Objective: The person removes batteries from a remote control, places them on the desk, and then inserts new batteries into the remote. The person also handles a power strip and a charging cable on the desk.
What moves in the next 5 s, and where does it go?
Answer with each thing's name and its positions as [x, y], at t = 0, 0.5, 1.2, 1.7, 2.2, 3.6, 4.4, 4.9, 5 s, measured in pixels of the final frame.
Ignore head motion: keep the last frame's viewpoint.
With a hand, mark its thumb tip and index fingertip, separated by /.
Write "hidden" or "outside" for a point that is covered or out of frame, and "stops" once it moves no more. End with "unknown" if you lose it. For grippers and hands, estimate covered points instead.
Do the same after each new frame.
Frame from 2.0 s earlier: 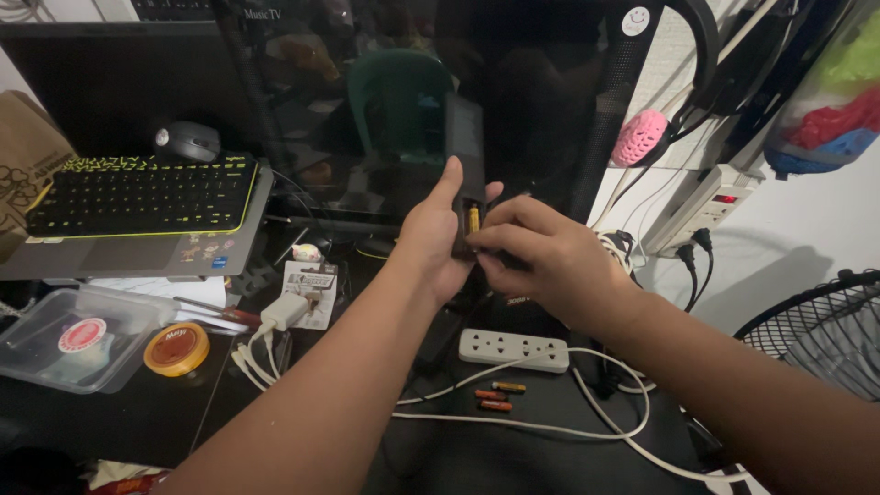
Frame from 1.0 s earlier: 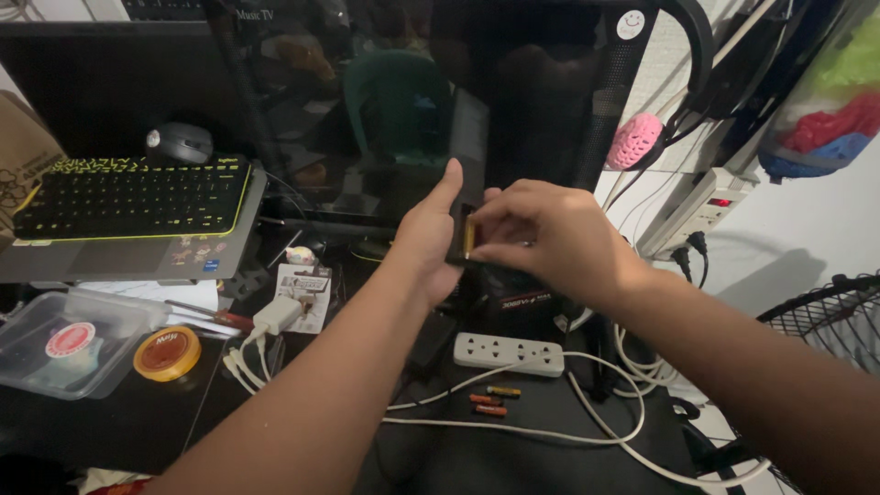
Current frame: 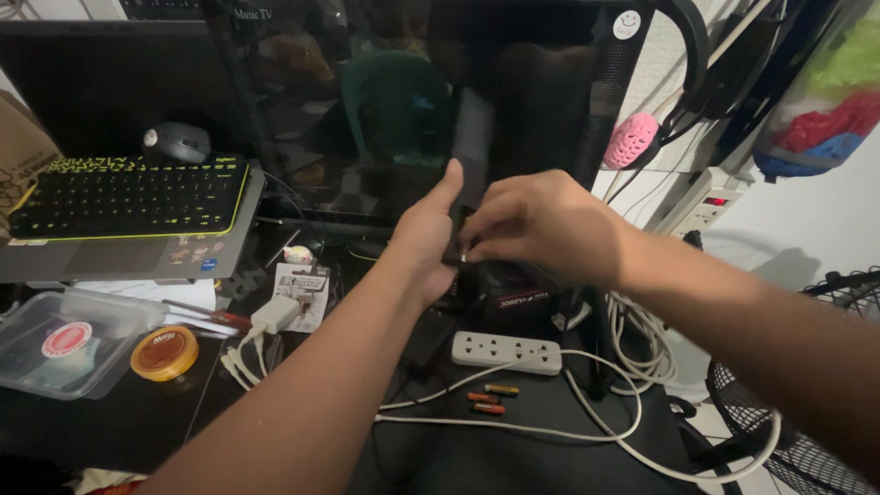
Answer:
black remote control: [469, 176] [463, 182] [449, 202] [418, 233] [454, 245] [569, 383] stops
gold and black battery: [465, 247] [460, 257] [461, 244] [501, 387] [519, 406] stops
left hand: [451, 163]/[488, 186] [445, 169]/[483, 193] [430, 189]/[463, 204] [401, 223]/[429, 232] [443, 231]/[468, 227] [445, 276]/[422, 249] [466, 303]/[431, 263] [467, 306]/[431, 270] [468, 307]/[431, 270]
right hand: [476, 260]/[468, 240] [470, 269]/[462, 254] [480, 269]/[471, 260] [522, 388]/[529, 376] [514, 310]/[508, 323] [481, 240]/[500, 237] [441, 206]/[449, 217] stops

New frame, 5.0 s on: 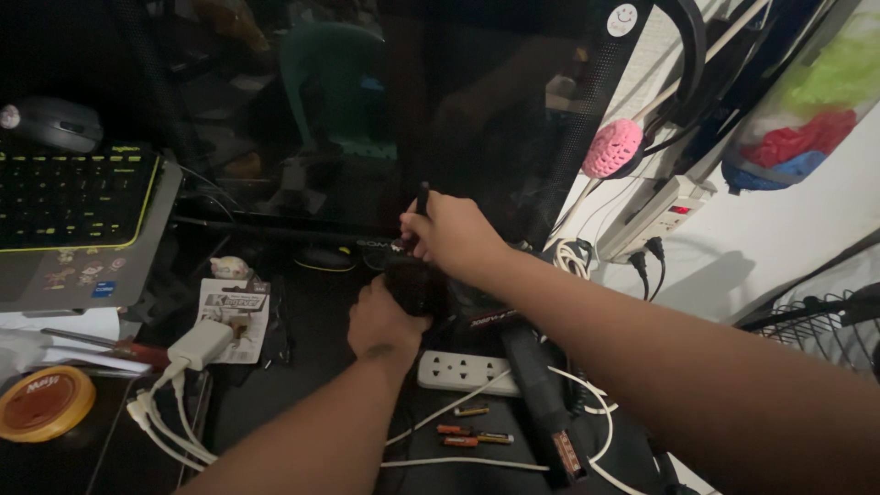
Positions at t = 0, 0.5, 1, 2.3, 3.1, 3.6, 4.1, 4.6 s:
black walkie-talkie: [413, 272] [414, 252] [437, 238] [414, 196] [448, 209] [450, 206] [487, 216] [471, 201]
black looped strap with clip: hidden hidden hidden [501, 156] [541, 118] [559, 22] [560, 50] [506, 66]
left hand: [431, 323]/[388, 281] [431, 324]/[389, 290] [461, 259]/[431, 212] [444, 114]/[429, 118] [476, 123]/[461, 131] [473, 122]/[462, 137] [522, 119]/[523, 138] [469, 93]/[457, 109]
right hand: [405, 215]/[409, 232] [428, 160]/[429, 177] [456, 140]/[450, 159] [525, 242]/[536, 218] [564, 204]/[575, 200] [596, 111]/[588, 102] [537, 167]/[537, 172] [531, 245]/[540, 244]

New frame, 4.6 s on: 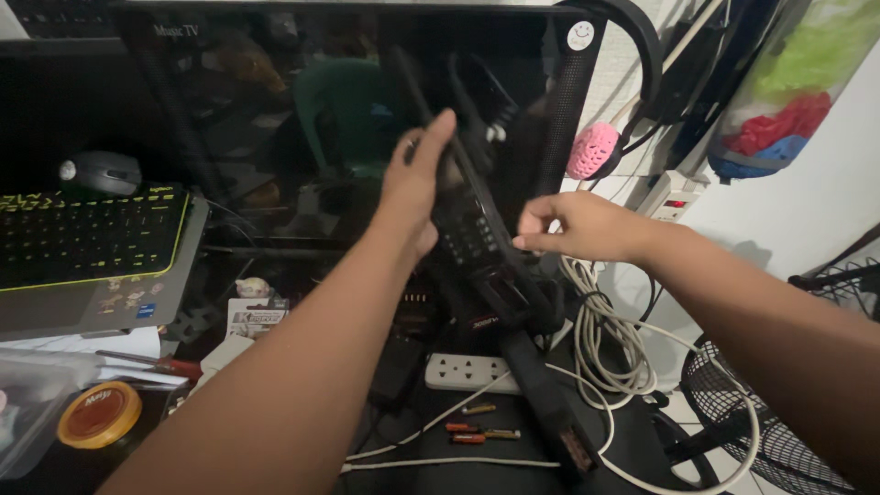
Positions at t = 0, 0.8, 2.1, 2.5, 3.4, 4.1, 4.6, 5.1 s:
black walkie-talkie: [462, 210] [443, 170] [305, 308] [327, 299] [331, 284] [317, 293] [326, 302] [326, 302]
black looped strap with clip: [478, 89] [459, 35] [337, 253] [339, 243] [355, 249] [348, 233] stops
long black device with red detail: [500, 289] [500, 289] [500, 289] [500, 289] [500, 289] [500, 289] [478, 270] [531, 266]
left hand: [446, 116]/[441, 130] [419, 67]/[410, 73] [308, 236]/[299, 250] [332, 255]/[316, 247] [351, 266]/[326, 234] [340, 270]/[294, 238] [381, 332]/[362, 334] [429, 295]/[421, 266]
right hand: [520, 246]/[531, 245] [547, 232]/[546, 230] [368, 233]/[359, 230] [378, 237]/[370, 230] [399, 247]/[406, 242] [451, 244]/[461, 247] [489, 313]/[511, 263] [543, 315]/[571, 285]

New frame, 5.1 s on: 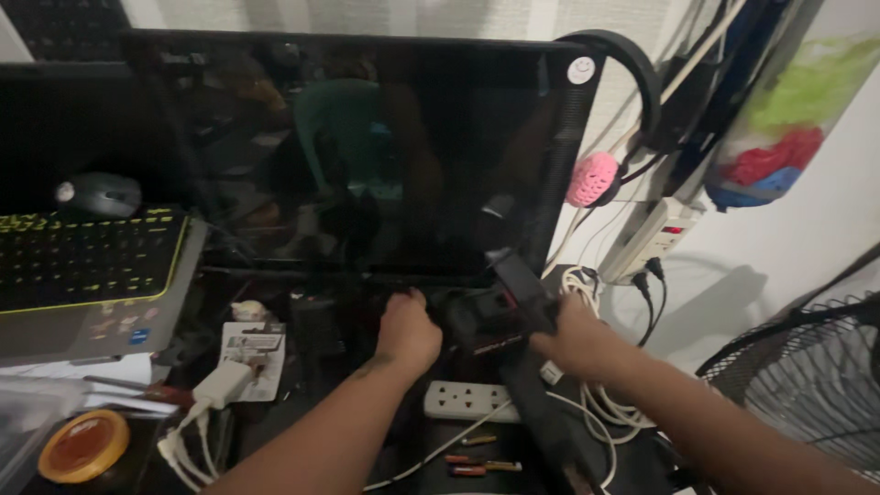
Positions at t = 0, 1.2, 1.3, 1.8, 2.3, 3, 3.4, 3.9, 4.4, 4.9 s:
long black device with red detail: [525, 293] [565, 402] [565, 402] [565, 402] [565, 402] [565, 402] [565, 402] [565, 402] [565, 402] [553, 381]
black power tool battery pack with red latch: [488, 334] [477, 318] [478, 319] [483, 324] [491, 263] [297, 381] [307, 398] [315, 404] [329, 375] [329, 375]
black power adapter: [390, 402] [390, 402] [390, 402] [390, 402] [409, 386] hidden hidden hidden [402, 398] [400, 397]
left hand: [424, 317]/[416, 288] [477, 354]/[454, 285] [475, 354]/[454, 285] [464, 367]/[445, 290] [442, 390]/[390, 351] [432, 437]/[385, 379] [430, 435]/[391, 387] [416, 441]/[384, 392] [409, 438]/[384, 384] [408, 437]/[410, 376]
right hand: [538, 340]/[566, 309] [505, 353]/[463, 288] [507, 354]/[467, 289] [514, 352]/[487, 294] [498, 315]/[499, 234] [328, 425]/[285, 345] [366, 413]/[287, 374] [362, 382]/[281, 378] [479, 362]/[458, 338] [501, 403]/[508, 363]

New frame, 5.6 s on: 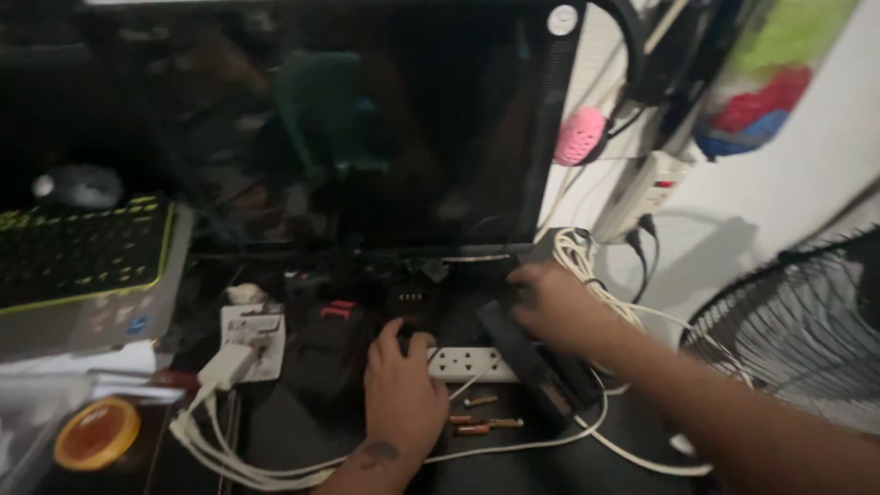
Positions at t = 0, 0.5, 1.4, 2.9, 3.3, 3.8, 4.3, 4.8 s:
black two-prong plug with cord: [646, 224] [646, 224] [646, 224] [663, 252] [662, 255] [663, 256] [707, 237] outside
black electric fan: [791, 344] outside outside stops
left hand: [430, 383]/[430, 342] [594, 318]/[591, 287] [696, 350]/[674, 356] [659, 238]/[643, 220] [657, 239]/[642, 222] [656, 238]/[639, 222] [647, 233]/[630, 217] [651, 230]/[636, 210]
right hand: [519, 310]/[511, 280] [837, 257]/[842, 261] [783, 241]/[746, 218] [658, 255]/[665, 255] [659, 257]/[669, 258] [659, 258]/[669, 260] [703, 233]/[696, 246] outside

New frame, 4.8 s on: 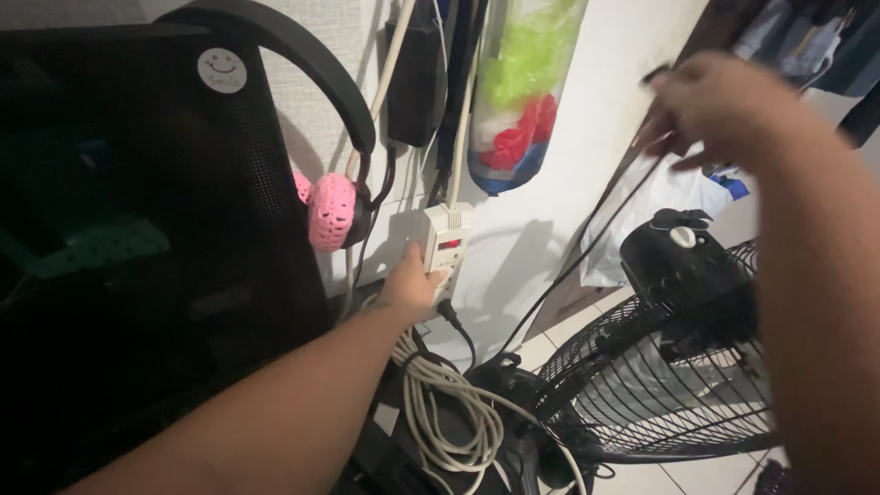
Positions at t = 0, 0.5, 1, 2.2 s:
black two-prong plug with cord: [659, 76] [668, 64] outside hidden
black electric fan: [681, 351] [681, 351] [681, 351] [739, 318]
left hand: [443, 271]/[424, 251] [445, 254]/[422, 238] [711, 176]/[702, 218] [662, 246]/[681, 261]
right hand: [661, 82]/[662, 100] [670, 68]/[657, 95] outside outside

